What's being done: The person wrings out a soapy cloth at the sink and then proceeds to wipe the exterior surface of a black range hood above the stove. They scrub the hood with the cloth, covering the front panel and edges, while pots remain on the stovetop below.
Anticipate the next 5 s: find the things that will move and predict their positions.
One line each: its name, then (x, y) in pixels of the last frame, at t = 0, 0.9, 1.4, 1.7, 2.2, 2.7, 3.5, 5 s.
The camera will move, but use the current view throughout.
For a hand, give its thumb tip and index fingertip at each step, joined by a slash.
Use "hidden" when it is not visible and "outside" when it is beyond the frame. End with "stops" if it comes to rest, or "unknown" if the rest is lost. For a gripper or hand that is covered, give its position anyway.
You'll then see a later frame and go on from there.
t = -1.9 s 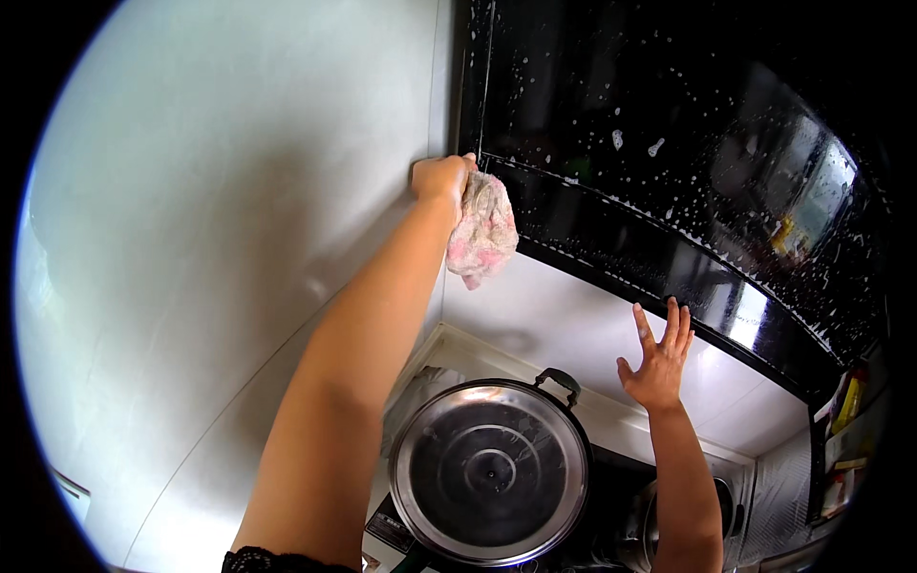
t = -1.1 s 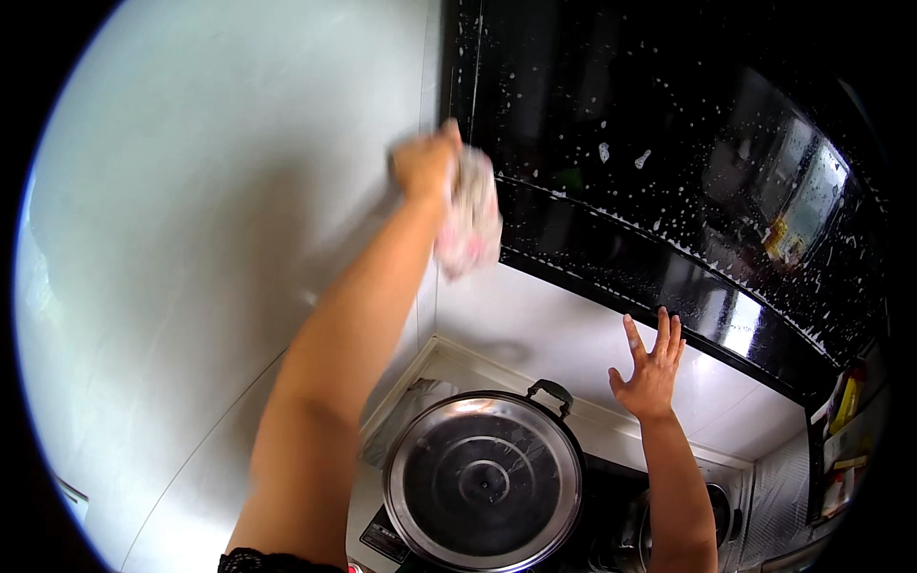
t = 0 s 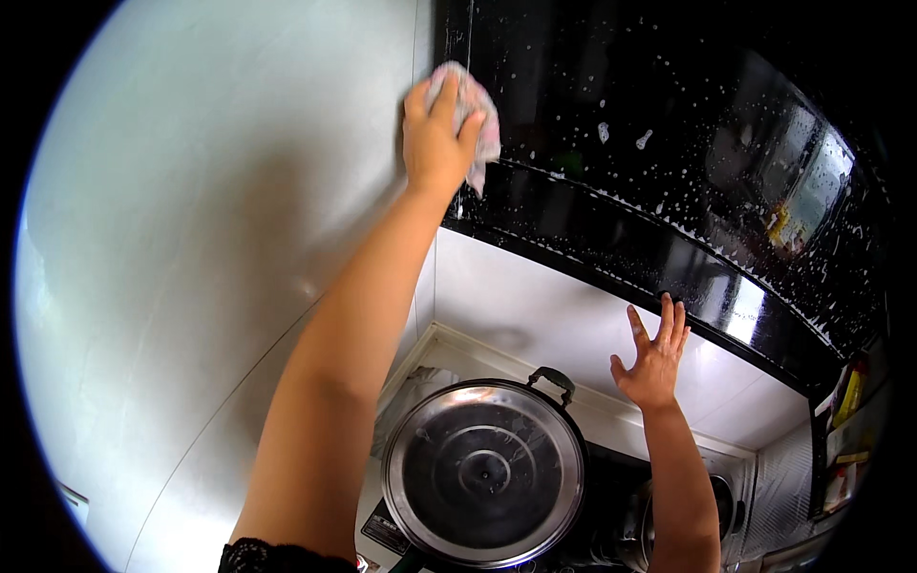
pink and white cloth: (474, 117) (535, 266) (583, 245) (584, 249) (582, 252) stops
left hand: (478, 117)/(451, 78) (517, 249)/(523, 268) (449, 192)/(449, 207) (448, 190)/(449, 205) (450, 190)/(447, 205) (452, 197)/(449, 209) stops
right hand: (623, 358)/(635, 310) (538, 287)/(528, 246) (578, 268)/(589, 224) (581, 271)/(590, 228) (581, 272)/(588, 228) stops

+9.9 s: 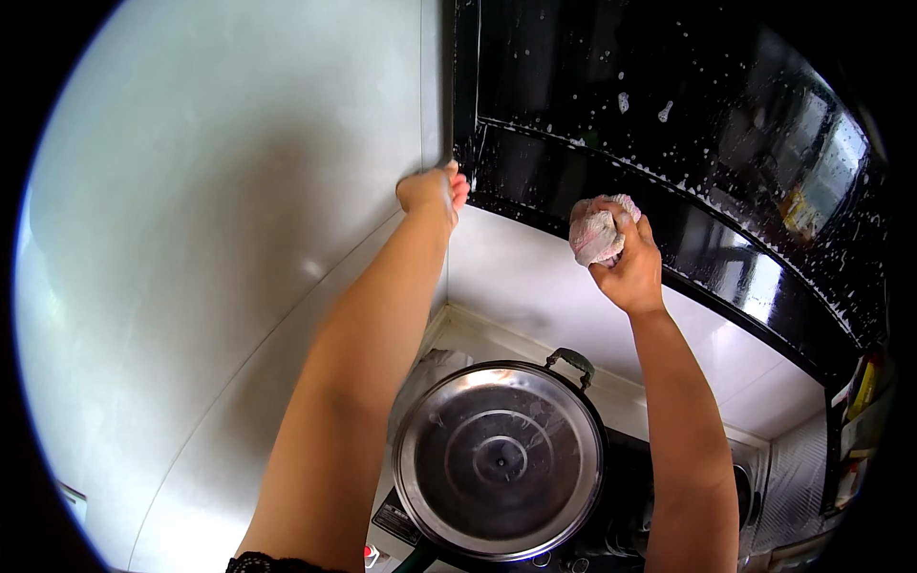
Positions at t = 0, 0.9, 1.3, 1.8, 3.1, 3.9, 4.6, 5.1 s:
pink and white cloth: (599, 231) (599, 231) (596, 228) (595, 230) (455, 149) (450, 178) (461, 140) (471, 67)
left hand: (454, 160)/(452, 169) (451, 126)/(450, 123) (441, 158)/(443, 158) (466, 161)/(446, 141) (461, 151)/(456, 116) (454, 170)/(447, 136) (468, 157)/(437, 113) (464, 99)/(464, 52)
right hand: (595, 253)/(603, 205) (597, 252)/(604, 205) (593, 251)/(600, 203) (595, 252)/(600, 204) (599, 314)/(597, 266) (595, 317)/(599, 289) stops

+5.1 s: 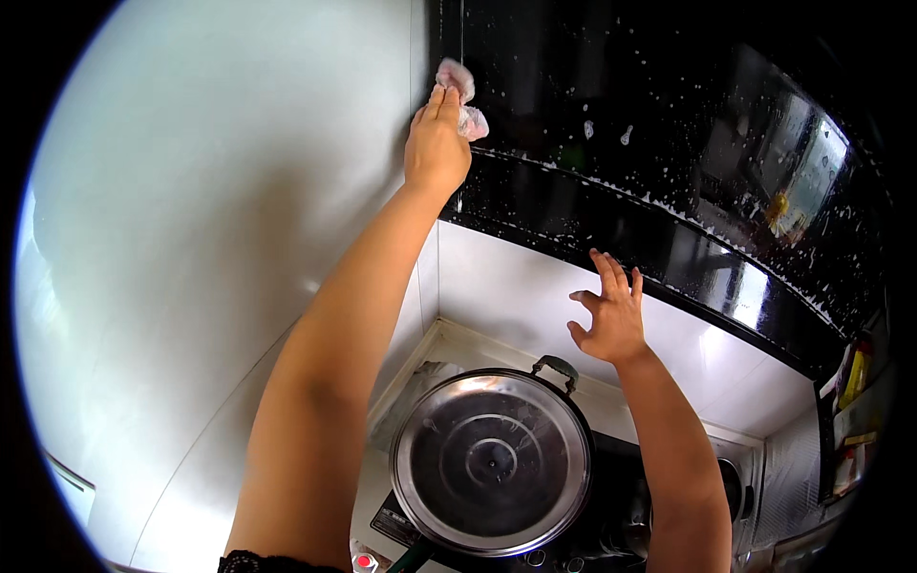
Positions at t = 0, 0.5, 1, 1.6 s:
pink and white cloth: (461, 103) (460, 140) (463, 206) (468, 199)
left hand: (456, 131)/(455, 89) (461, 152)/(448, 119) (467, 218)/(454, 203) (456, 154)/(453, 173)

